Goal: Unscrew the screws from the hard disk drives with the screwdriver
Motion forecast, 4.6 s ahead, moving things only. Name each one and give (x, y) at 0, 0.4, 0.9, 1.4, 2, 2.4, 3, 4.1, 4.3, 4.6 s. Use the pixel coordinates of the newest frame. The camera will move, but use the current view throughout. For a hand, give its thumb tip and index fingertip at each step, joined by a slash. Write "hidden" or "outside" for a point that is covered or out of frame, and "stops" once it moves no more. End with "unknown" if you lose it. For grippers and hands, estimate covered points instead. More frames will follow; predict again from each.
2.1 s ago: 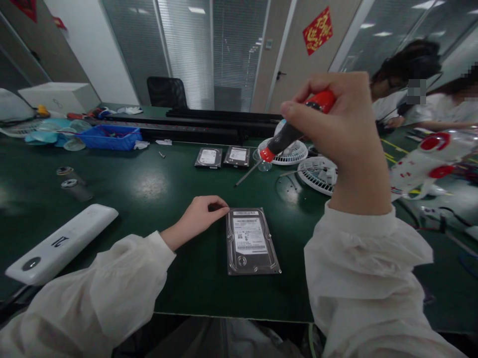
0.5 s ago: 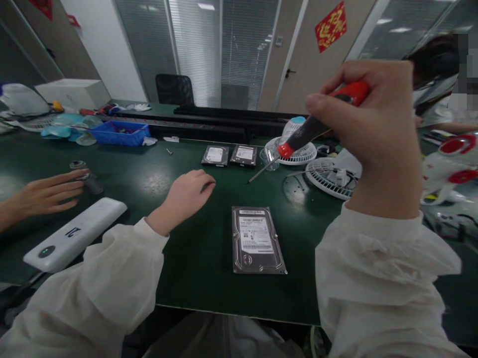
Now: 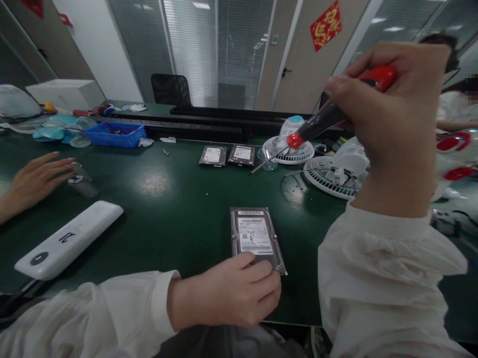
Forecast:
red and black screwdriver: (321, 121) (314, 125) (273, 161) (265, 164) (254, 169) stops
hard disk drive with white label: (255, 239) (252, 229) stops
left hand: (272, 294)/(277, 285) (260, 264)/(263, 262) (214, 211)/(221, 213) (223, 227)/(230, 226) (223, 227)/(231, 227) (223, 227)/(232, 227) (224, 225)/(232, 225) (231, 222)/(230, 224) stops
right hand: (319, 92)/(320, 96) (311, 96)/(331, 102) (261, 153)/(274, 145) (256, 153)/(267, 146) (248, 156)/(254, 151) stops

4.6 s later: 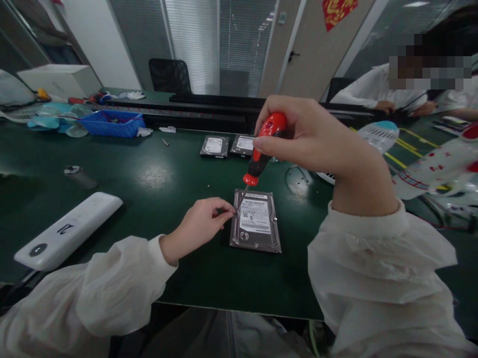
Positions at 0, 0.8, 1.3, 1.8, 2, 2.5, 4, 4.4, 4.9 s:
red and black screwdriver: (259, 160) (259, 159) (259, 160) (259, 159) (259, 159) (259, 159) (251, 159) (253, 159) (298, 126)
right hand: (252, 143)/(262, 139) (252, 142)/(263, 136) (253, 142)/(262, 136) (254, 142)/(265, 136) (253, 143)/(263, 136) (253, 143)/(263, 136) (243, 152)/(250, 132) (248, 147)/(257, 131) (298, 116)/(324, 82)

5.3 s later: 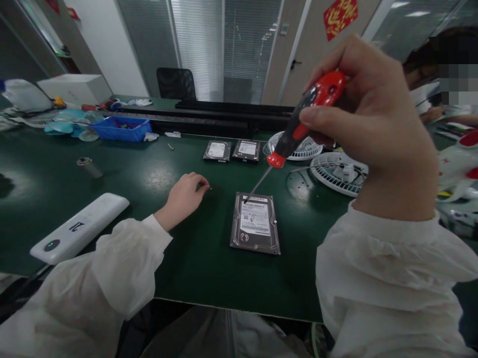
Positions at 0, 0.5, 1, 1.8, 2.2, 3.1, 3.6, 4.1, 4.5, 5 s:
red and black screwdriver: (292, 133) (291, 135) (278, 148) (273, 143) (289, 128) (258, 168) (256, 169) (257, 168) (249, 171) (246, 175)
hard disk drive with white label: (255, 221) (255, 221) (252, 218) (257, 210) (258, 205) stops
left hand: (207, 185)/(207, 188) (205, 185)/(208, 187) (245, 256)/(233, 212) (247, 234)/(230, 224) (247, 229)/(232, 220) (239, 225)/(237, 222) stops
right hand: (293, 126)/(316, 95) (294, 125)/(313, 94) (283, 125)/(279, 116) (279, 125)/(274, 111) (310, 106)/(306, 91) (251, 159)/(255, 144) (249, 162)/(252, 145) (246, 165)/(252, 142) (247, 155)/(241, 136) (231, 150)/(234, 150)

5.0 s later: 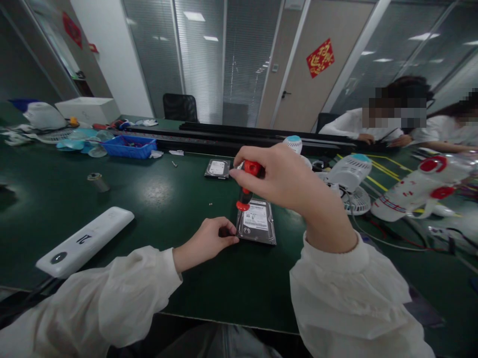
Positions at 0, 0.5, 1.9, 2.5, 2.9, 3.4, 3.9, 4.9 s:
right hand: (234, 174)/(235, 173) (241, 176)/(232, 166) (242, 173)/(247, 171) (242, 176)/(246, 171) (242, 172)/(241, 172) (242, 180)/(232, 169) (241, 174)/(241, 171) (245, 185)/(239, 171)

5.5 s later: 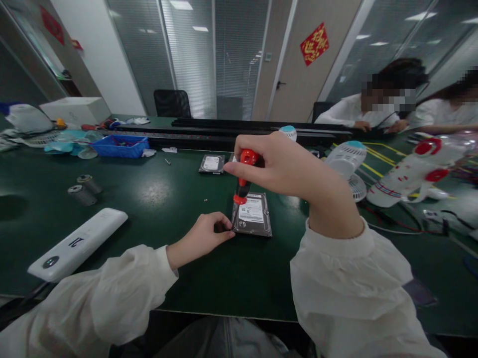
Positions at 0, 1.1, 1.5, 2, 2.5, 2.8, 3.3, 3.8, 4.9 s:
right hand: (229, 168)/(240, 168) (233, 171)/(235, 158) (234, 171)/(236, 158) (232, 170)/(232, 155) (236, 174)/(231, 159) (231, 172)/(229, 158) (237, 175)/(226, 152) (237, 178)/(229, 155) (234, 179)/(224, 153)

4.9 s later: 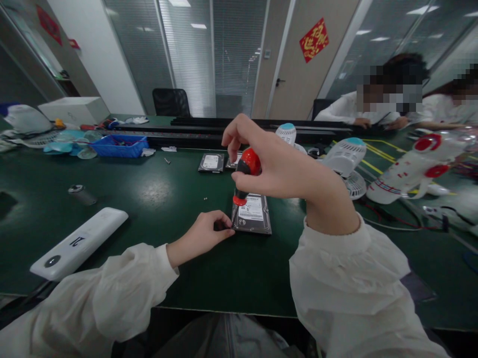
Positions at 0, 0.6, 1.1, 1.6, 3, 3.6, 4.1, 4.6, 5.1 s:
right hand: (233, 177)/(223, 150) (224, 175)/(224, 155) (229, 169)/(228, 158) (231, 171)/(230, 159) (234, 171)/(228, 155) (230, 166)/(229, 149) (228, 169)/(229, 156) (233, 169)/(228, 155) (238, 178)/(228, 153)

